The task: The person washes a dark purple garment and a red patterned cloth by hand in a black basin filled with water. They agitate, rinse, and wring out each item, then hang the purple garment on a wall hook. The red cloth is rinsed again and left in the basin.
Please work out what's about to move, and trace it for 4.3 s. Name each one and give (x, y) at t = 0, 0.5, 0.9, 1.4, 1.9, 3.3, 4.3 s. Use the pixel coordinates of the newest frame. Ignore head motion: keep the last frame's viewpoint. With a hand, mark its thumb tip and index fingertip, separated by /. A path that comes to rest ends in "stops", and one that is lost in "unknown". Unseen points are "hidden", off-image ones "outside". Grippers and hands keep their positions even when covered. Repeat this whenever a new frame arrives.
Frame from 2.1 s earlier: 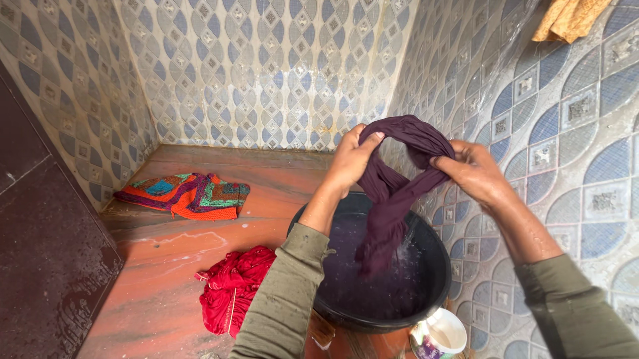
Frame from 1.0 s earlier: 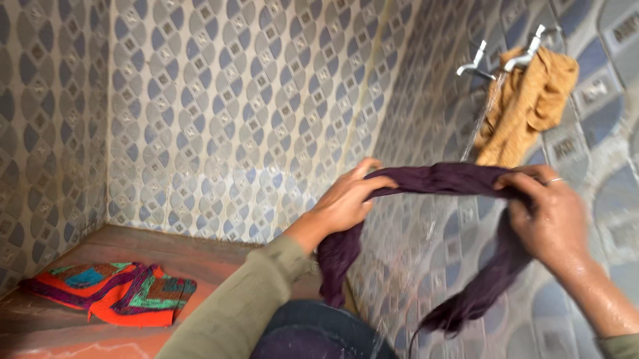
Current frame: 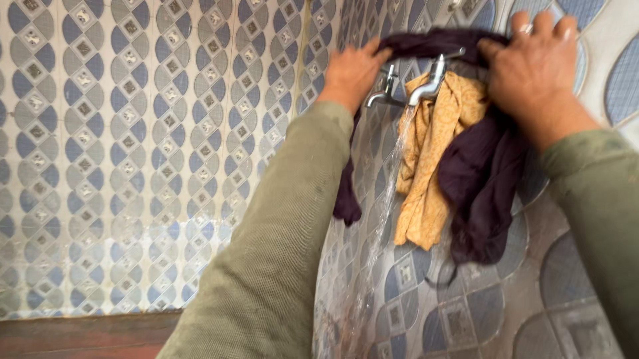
dark purple garment: (479, 130) (485, 177) (469, 191) (415, 239) (405, 245) hidden hidden
left hand: (370, 68)/(393, 51) (376, 96)/(383, 89) (360, 143)/(391, 118) (366, 207)/(372, 184) (348, 270)/(357, 250) outside outside
right hand: (501, 59)/(489, 46) (483, 73)/(472, 68) (481, 88)/(488, 53) (422, 167)/(433, 124) (406, 193)/(417, 160) outside outside

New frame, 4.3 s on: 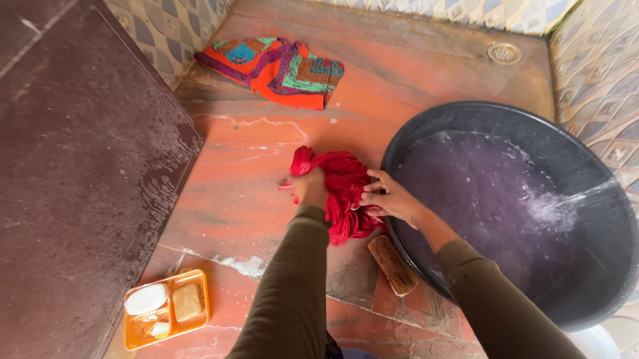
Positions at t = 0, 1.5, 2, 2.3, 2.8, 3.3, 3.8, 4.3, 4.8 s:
red patterned cloth: (339, 191) (473, 207) (475, 185) (462, 200) (519, 170) (471, 223) (466, 217) (454, 225) (464, 202)
left hand: (319, 167)/(300, 169) (412, 198)/(416, 184) (423, 195)/(414, 185) (419, 188)/(417, 181) (411, 181)/(421, 172) (406, 193)/(406, 187) (413, 184)/(410, 182) (415, 180)/(421, 175) (408, 183)/(416, 178)
right hand: (364, 195)/(370, 172) (442, 239)/(466, 210) (431, 223)/(440, 210) (430, 233)/(433, 227) (597, 135)/(599, 121) (429, 230)/(434, 196) (421, 200)/(425, 190) (456, 230)/(454, 201) (559, 171)/(567, 154)

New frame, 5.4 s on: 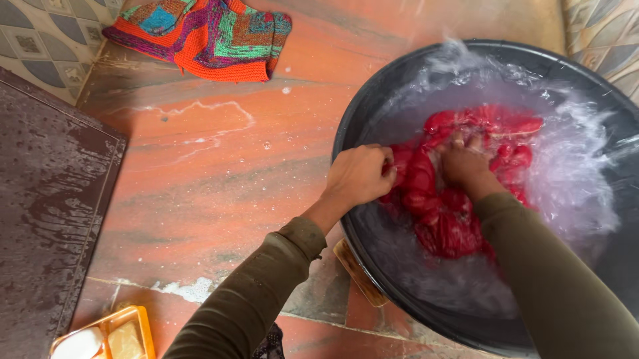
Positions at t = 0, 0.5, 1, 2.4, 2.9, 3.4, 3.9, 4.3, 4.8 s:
red patterned cloth: (459, 184) (447, 205) (548, 265) hidden hidden hidden hidden hidden hidden
black plastic basin: (497, 197) (497, 197) (497, 197) (497, 197) (497, 197) (513, 194) (571, 238) (603, 249) (592, 238)
left hand: (391, 172)/(386, 165) (398, 162)/(398, 157) (397, 151)/(428, 170) (407, 108)/(386, 84) (285, 198)/(275, 172) (382, 259)/(397, 244) (438, 256)/(477, 237) (596, 269)/(585, 219) outside/(554, 168)
right hand: (438, 168)/(435, 150) (417, 211)/(410, 196) outside/(606, 82) (500, 89)/(463, 72) (341, 228)/(354, 194) (451, 292)/(441, 277) (563, 316)/(545, 265) outside (607, 225)/outside

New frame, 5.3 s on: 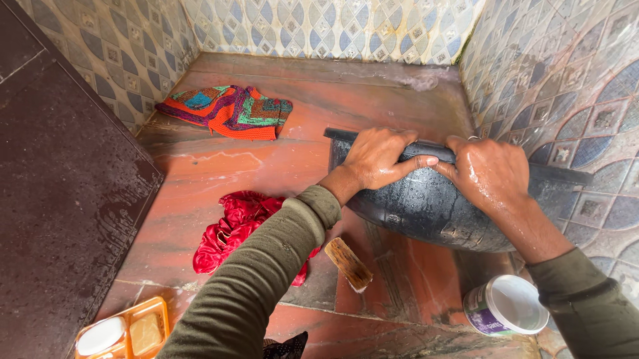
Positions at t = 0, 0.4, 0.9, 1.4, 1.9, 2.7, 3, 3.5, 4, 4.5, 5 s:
red patterned cloth: (250, 231) (250, 231) (250, 231) (250, 231) (250, 231) (250, 231) (250, 231) (250, 231) (250, 231) (252, 228) (251, 183)
black plastic basin: (451, 194) (445, 190) (437, 182) (418, 155) (377, 125) (401, 132) (443, 175) (430, 199) (436, 197) stops
left hand: (434, 162)/(412, 143) (420, 160)/(397, 144) (404, 152)/(382, 140) (378, 134)/(358, 145) (324, 132)/(318, 152) (357, 156)/(344, 166) (436, 214)/(407, 202) (413, 293)/(413, 268) (337, 202)/(316, 182) (281, 248)/(271, 219) (294, 134)/(287, 140)
right hand: (431, 168)/(452, 152) (421, 168)/(438, 148) (402, 158)/(417, 137) (380, 143)/(388, 119) (334, 139)/(329, 113) (360, 159)/(354, 133) (433, 211)/(445, 189) (437, 300)/(443, 282) (399, 227)/(400, 221) (371, 224)/(372, 219) (372, 204)/(378, 189)

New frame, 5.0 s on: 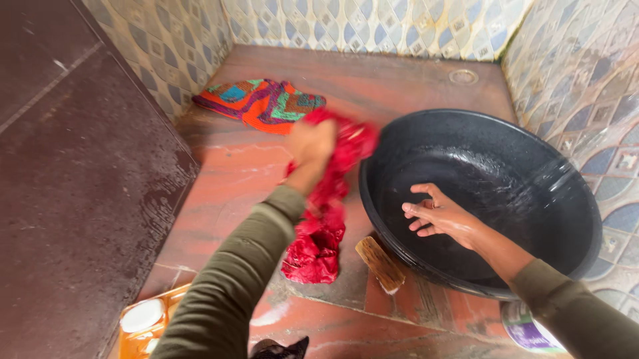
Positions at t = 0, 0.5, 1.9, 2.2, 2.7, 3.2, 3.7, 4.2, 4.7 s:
red patterned cloth: (324, 189) (451, 205) (481, 176) (458, 203) (477, 213) (467, 211) (446, 196) (468, 229) (444, 217)
black plastic basin: (479, 202) (479, 202) (479, 202) (479, 202) (480, 205) (474, 204) (470, 209) (473, 215) (473, 215)
left hand: (329, 129)/(320, 134) (463, 154)/(447, 148) (472, 161)/(456, 131) (378, 212)/(369, 175) (448, 212)/(442, 201) (399, 201)/(393, 186) (396, 208)/(380, 207) (389, 204)/(380, 205) (389, 201)/(380, 203)
right hand: (408, 205)/(413, 189) (525, 190)/(513, 191) (482, 170)/(467, 168) (466, 227)/(465, 226) (434, 265)/(436, 253) (464, 268)/(443, 231) (455, 228)/(426, 206) (463, 206)/(474, 215) (451, 266)/(415, 224)

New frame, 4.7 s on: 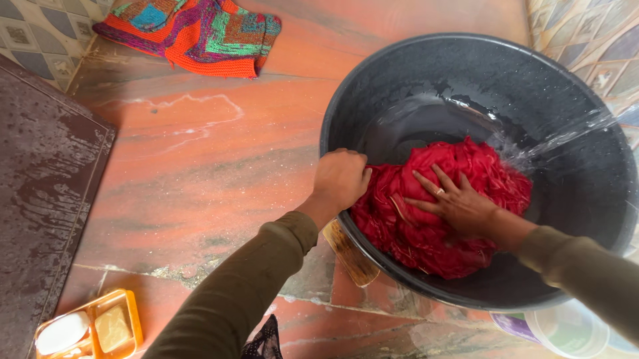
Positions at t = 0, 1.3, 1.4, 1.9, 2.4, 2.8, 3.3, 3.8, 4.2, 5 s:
red patterned cloth: (439, 207) (416, 178) (424, 174) (478, 210) (409, 192) (447, 179) (404, 179) (440, 166) (454, 216) (424, 177)
left hand: (369, 172)/(359, 174) (369, 160)/(361, 165) stops
right hand: (446, 247)/(404, 195) (402, 152)/(415, 150) (427, 148)/(442, 144) (481, 222)/(487, 222) (402, 142)/(400, 150) (487, 225)/(503, 201) (385, 189)/(375, 170) (442, 191)/(473, 159) (436, 249)/(446, 244) (426, 210)/(419, 153)

